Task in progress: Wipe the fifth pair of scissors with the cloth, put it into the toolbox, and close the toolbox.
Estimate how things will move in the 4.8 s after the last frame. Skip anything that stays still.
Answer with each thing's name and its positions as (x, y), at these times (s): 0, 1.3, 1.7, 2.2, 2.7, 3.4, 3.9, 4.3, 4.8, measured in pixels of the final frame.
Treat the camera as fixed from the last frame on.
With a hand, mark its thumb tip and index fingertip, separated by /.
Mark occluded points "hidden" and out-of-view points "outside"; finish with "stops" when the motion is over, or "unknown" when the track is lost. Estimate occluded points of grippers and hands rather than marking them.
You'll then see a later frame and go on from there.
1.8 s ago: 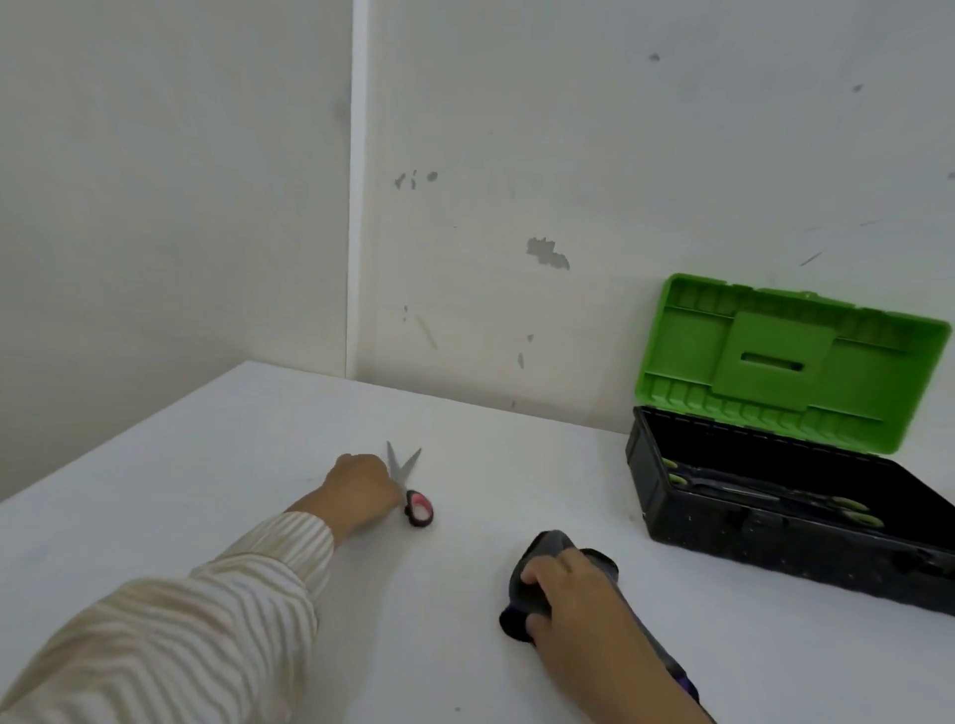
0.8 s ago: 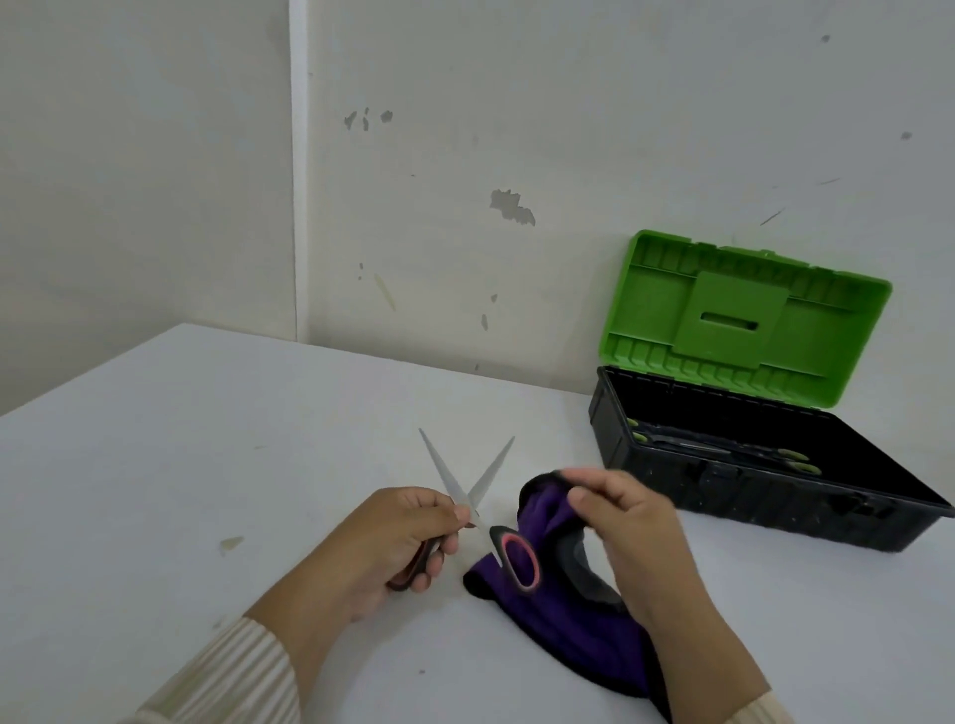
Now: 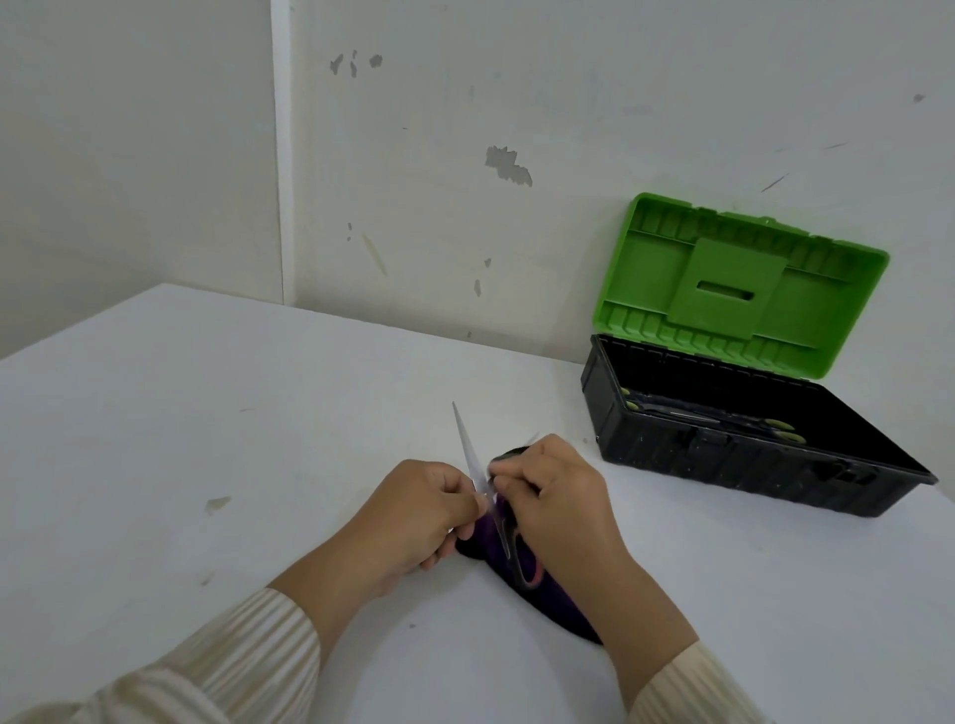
red and black handled scissors: (486, 493) (486, 495) (482, 486) (487, 446) (468, 458) (498, 483) (500, 485) (491, 462) (498, 477)
purple and grey cloth: (530, 575) (532, 581) (564, 571) (547, 572) (566, 556) (550, 579) (553, 572) (536, 579) (545, 580)
left hand: (484, 500)/(469, 523) (482, 501)/(468, 524) (476, 491)/(472, 513) (460, 453)/(471, 455) (469, 470)/(473, 490) (480, 493)/(492, 518) (481, 492)/(491, 518) (476, 487)/(485, 507) (484, 485)/(489, 510)
right hand: (506, 471)/(490, 473) (506, 480)/(489, 487) (557, 462)/(535, 457) (521, 476)/(522, 502) (596, 446)/(591, 417) (514, 465)/(498, 477) (540, 456)/(530, 462) (501, 480)/(482, 472) (512, 471)/(496, 465)

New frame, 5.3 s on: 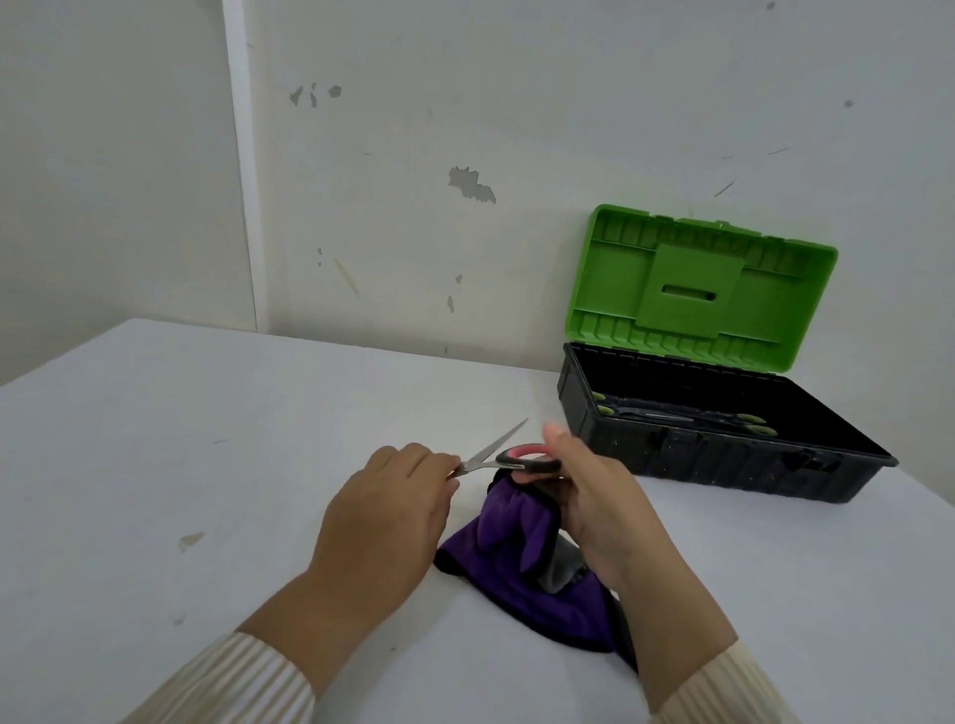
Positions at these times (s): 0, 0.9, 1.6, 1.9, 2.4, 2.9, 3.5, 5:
red and black handled scissors: (475, 464) (454, 497) (470, 503) (472, 512) (455, 468) (422, 465) (470, 506) (464, 486)
purple and grey cloth: (530, 567) (501, 586) (514, 587) (530, 582) (518, 585) (521, 571) (521, 592) (499, 594)
left hand: (448, 483)/(452, 479) (457, 509)/(450, 525) (462, 506)/(452, 532) (467, 512)/(454, 534) (435, 472)/(445, 480) (439, 481)/(450, 484) (463, 521)/(485, 534) (451, 515)/(487, 506)
right hand: (525, 426)/(501, 464) (492, 482)/(471, 470) (505, 468)/(491, 469) (529, 456)/(513, 452) (493, 487)/(494, 511) (506, 482)/(499, 499) (480, 489)/(464, 491) (473, 504)/(456, 509)

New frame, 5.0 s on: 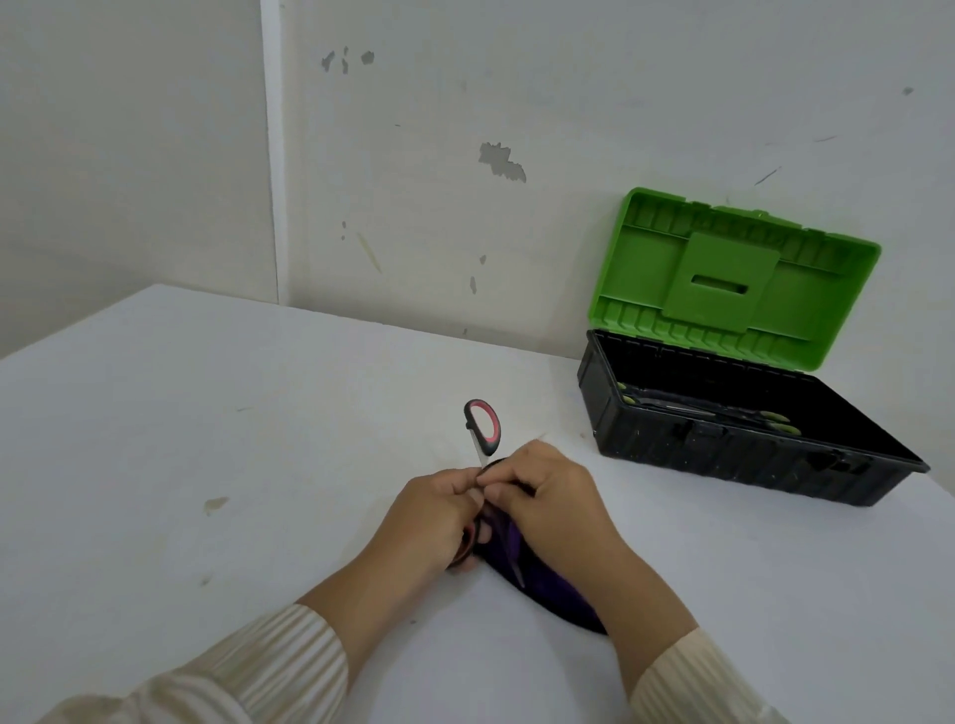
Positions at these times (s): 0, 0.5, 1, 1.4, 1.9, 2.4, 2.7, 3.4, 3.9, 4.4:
red and black handled scissors: (486, 467) (487, 468) (469, 456) (440, 436) (447, 438) (419, 421) (405, 416) (493, 413) (546, 440) (737, 460)
purple and grey cloth: (534, 575) (529, 576) (514, 561) (509, 566) (520, 565) (526, 542) stops
left hand: (472, 495)/(509, 488) (471, 492)/(510, 487) (468, 467)/(501, 455) (437, 452)/(461, 429) (443, 452)/(463, 438) (425, 437)/(429, 420) (412, 430)/(420, 418) (483, 466)/(501, 451) (514, 503)/(533, 488) (666, 545)/(661, 517)
right hand: (495, 486)/(479, 489) (490, 485)/(471, 483) (482, 479)/(467, 478) (481, 484)/(472, 490) (475, 487)/(468, 493) (442, 479)/(450, 506) (465, 468)/(465, 505) (503, 456)/(492, 459) (532, 428)/(532, 445) (730, 462)/(719, 482)

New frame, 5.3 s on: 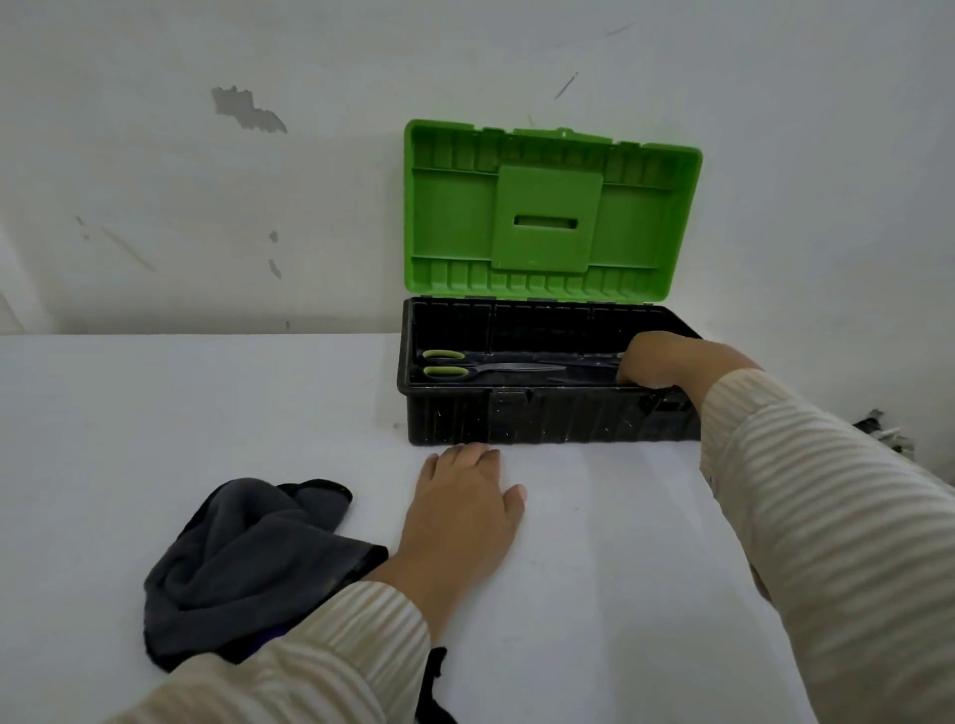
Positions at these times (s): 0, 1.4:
left hand: (517, 473)/(497, 438) (480, 143)/(480, 130)
right hand: (624, 371)/(625, 381) (533, 146)/(550, 132)

